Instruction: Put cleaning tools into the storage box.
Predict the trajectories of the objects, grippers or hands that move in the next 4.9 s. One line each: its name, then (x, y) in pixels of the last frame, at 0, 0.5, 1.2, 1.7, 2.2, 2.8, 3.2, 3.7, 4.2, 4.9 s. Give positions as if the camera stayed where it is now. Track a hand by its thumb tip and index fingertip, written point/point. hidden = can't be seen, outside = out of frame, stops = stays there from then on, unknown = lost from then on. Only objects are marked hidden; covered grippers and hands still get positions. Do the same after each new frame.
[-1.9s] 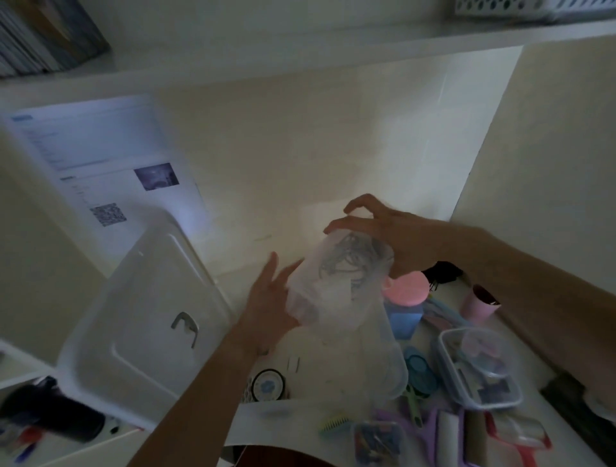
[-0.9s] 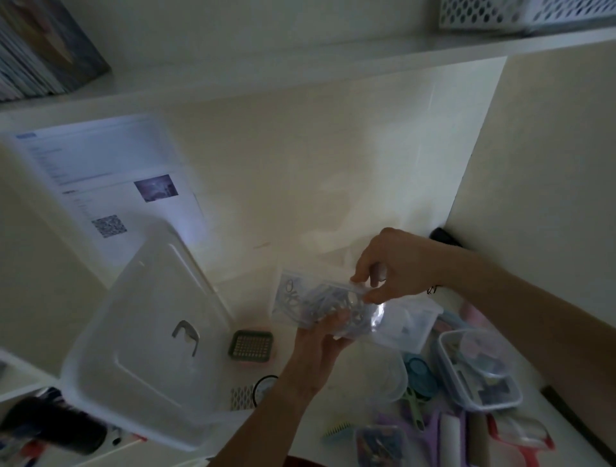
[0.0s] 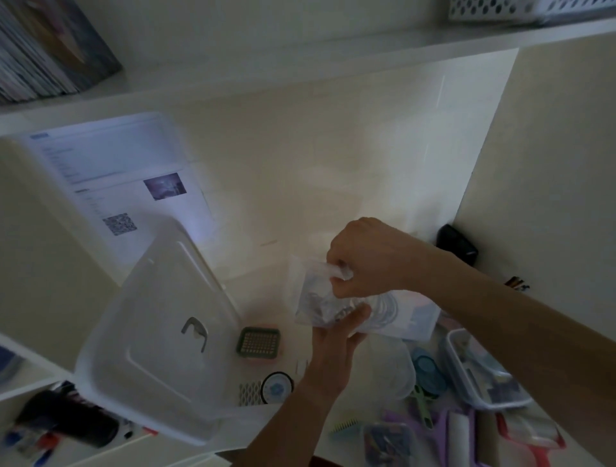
clear hinged box of cables: (366, 306) (352, 299) (368, 307) (367, 302) (360, 298) (365, 291) (348, 285) (359, 282) (346, 293) (328, 292)
left hand: (368, 313)/(351, 287) (357, 304)/(349, 285) (369, 317)/(366, 298) (360, 317)/(358, 322) (355, 318)/(351, 315) (365, 307)/(358, 296) (359, 286)/(355, 274) (336, 305)/(285, 274) (307, 312)/(303, 257) (281, 316)/(278, 274)
right hand: (336, 279)/(355, 271) (422, 308)/(416, 281) (436, 239)/(432, 221) (428, 264)/(397, 252) (423, 281)/(406, 268) (435, 225)/(427, 215) (390, 320)/(377, 245) (407, 314)/(397, 257) (385, 330)/(370, 268) (372, 306)/(359, 264)

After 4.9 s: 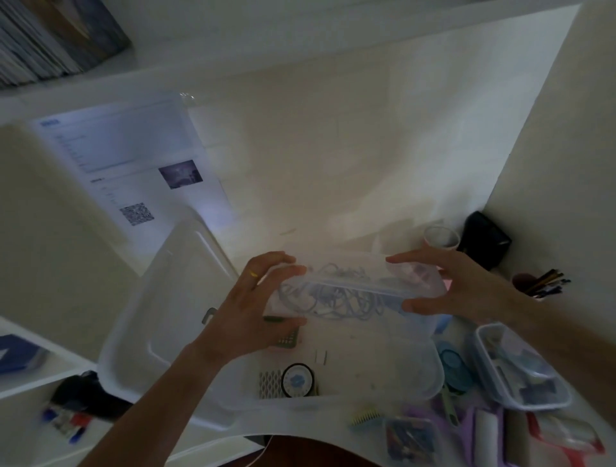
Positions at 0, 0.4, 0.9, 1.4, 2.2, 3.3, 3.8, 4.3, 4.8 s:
clear hinged box of cables: (354, 289) (341, 307) (329, 328) (329, 324) (334, 321) stops
green soap dish grid: (284, 335) (284, 335) (284, 335) (285, 315) (284, 324) (284, 332) (314, 353) (331, 366) (319, 369)
pink soap dish base: hidden hidden (287, 315) (285, 344) (285, 314) hidden (317, 378) hidden hidden
round black-rimmed dial timer: (297, 380) (297, 380) (297, 380) (297, 380) (297, 380) (324, 362) (357, 325) (370, 353) (373, 355)
left hand: (305, 314)/(302, 270) (296, 323)/(298, 315) (272, 351)/(276, 314) (277, 343)/(278, 311) (267, 344)/(273, 312) (279, 352)/(277, 316) (306, 382)/(311, 336) (342, 386)/(332, 337) (436, 320)/(422, 306)
right hand: (404, 306)/(389, 259) (380, 331)/(370, 267) (364, 348)/(362, 296) (359, 332)/(358, 311) (334, 355)/(342, 337) (314, 374)/(323, 353) (346, 343)/(357, 320) (367, 378)/(371, 344) (457, 354)/(459, 344)

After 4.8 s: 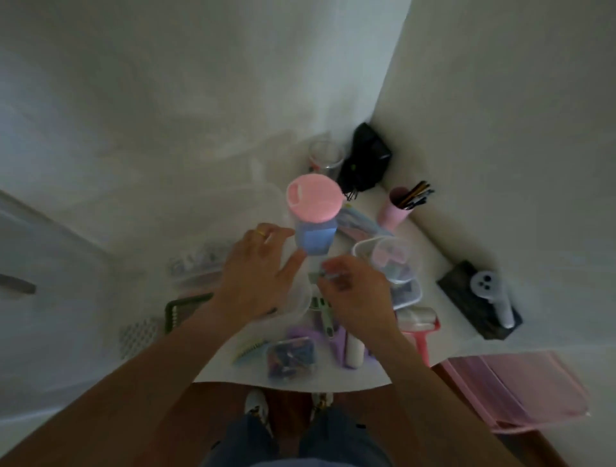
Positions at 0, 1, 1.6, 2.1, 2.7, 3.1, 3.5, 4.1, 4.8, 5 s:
round black-rimmed dial timer: (249, 291) (255, 292) (255, 292) (255, 292) (255, 292) (255, 292) (255, 292) (247, 292) (262, 308) (269, 300)
blue square container: (316, 236) (321, 233) (328, 170) (59, 236) (111, 251) (125, 259) (118, 260) (113, 266) stops
jar with pink lid: (315, 197) (313, 196) (362, 107) (94, 174) (194, 237) (175, 244) (158, 244) (167, 250) stops
left hand: (298, 249)/(287, 234) (350, 230)/(293, 230) (354, 175)/(307, 158) (91, 242)/(16, 240) (141, 260)/(85, 257) (126, 293)/(106, 263) (117, 295)/(99, 268) (169, 314)/(173, 287) (186, 319)/(187, 287) (186, 316)/(189, 286)
right hand: (320, 280)/(324, 269) (310, 214)/(321, 160) (355, 121)/(367, 68) (55, 202)/(103, 137) (167, 258)/(206, 213) (148, 267)/(196, 224) (142, 259)/(181, 223) (221, 314)/(242, 276) (230, 308)/(244, 275) (197, 295)/(202, 280)

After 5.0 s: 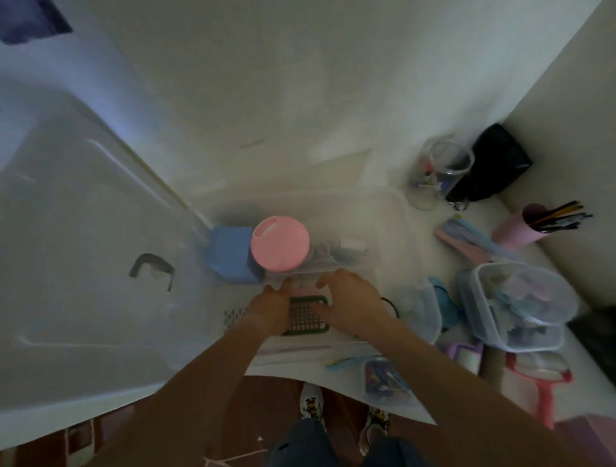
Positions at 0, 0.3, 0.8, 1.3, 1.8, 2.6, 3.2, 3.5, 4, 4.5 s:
clear rectangular tub of small items: (517, 309) (517, 309) (518, 312) (531, 307) (571, 307) (387, 213) (370, 238) (354, 242) (343, 237) (335, 250)
blue-grey rectangular lid: hidden hidden hidden hidden hidden (328, 226) (281, 222) (238, 218) (248, 224) (300, 225)
small round clear container: (539, 295) (539, 295) (530, 293) (542, 288) (594, 283) (407, 164) (395, 208) (381, 226) (355, 234) (379, 244)
left hand: (288, 312)/(290, 282) (415, 260)/(399, 234) (489, 317)/(480, 315) (494, 309)/(498, 304) (540, 304)/(532, 293) (342, 239)/(329, 223) (270, 227)/(245, 209) (220, 219)/(221, 222) (232, 224)/(238, 220) (278, 213)/(278, 218)
right hand: (317, 301)/(318, 284) (423, 261)/(425, 243) (551, 286)/(547, 288) (555, 285)/(558, 282) outside/(567, 277) (413, 148)/(377, 171) (399, 200)/(358, 223) (378, 215)/(383, 250) (349, 222)/(349, 247) (381, 240)/(375, 244)

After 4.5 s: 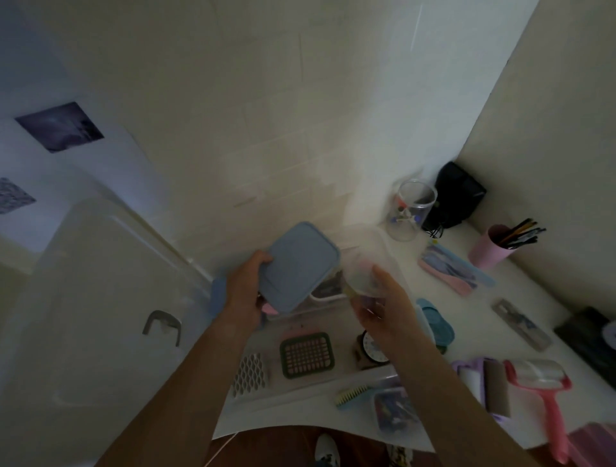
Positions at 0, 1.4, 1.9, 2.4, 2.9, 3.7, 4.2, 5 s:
blue-grey rectangular lid: (296, 267) (336, 259) stops
small round clear container: (367, 275) (280, 272) (218, 282) stops
left hand: (275, 258)/(275, 263) (274, 303)/(255, 281) (224, 318)/(190, 292) (213, 331)/(203, 297) (230, 300)/(202, 279) (244, 288)/(222, 261) (241, 280)/(220, 257) (239, 299)/(225, 272)
right hand: (368, 272)/(364, 276) (277, 264)/(299, 277) (218, 267)/(242, 288) (223, 286)/(241, 280) (239, 291)/(249, 273) (344, 295)/(334, 246) (321, 290)/(335, 236) (347, 293)/(344, 268)

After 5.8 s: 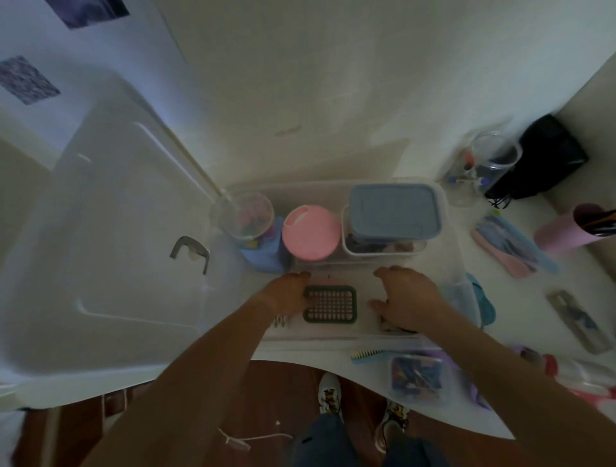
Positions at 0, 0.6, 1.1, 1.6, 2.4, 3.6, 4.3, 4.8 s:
green soap dish grid: (330, 303) (326, 315) (337, 287) (328, 289) (323, 285) (574, 316) (555, 317) (555, 317)
pink soap dish base: (329, 282) (319, 292) (319, 309) (303, 314) (281, 291) (557, 333) (542, 332) (542, 332)
white lattice holder: (280, 319) (268, 310) (266, 280) (296, 279) (330, 261) (577, 302) (563, 306) (563, 306)
left hand: (315, 298)/(309, 279) (275, 311)/(279, 289) (264, 264)/(269, 270) (283, 258)/(299, 260) (267, 301)/(274, 261) (552, 300)/(535, 300) (532, 327)/(522, 311) (513, 392)/(514, 348)
right hand: (367, 300)/(376, 272) (330, 311)/(334, 287) (343, 287)/(341, 276) (325, 270)/(320, 264) (339, 253)/(332, 252) (595, 298)/(579, 298) outside (597, 393)/(605, 380)

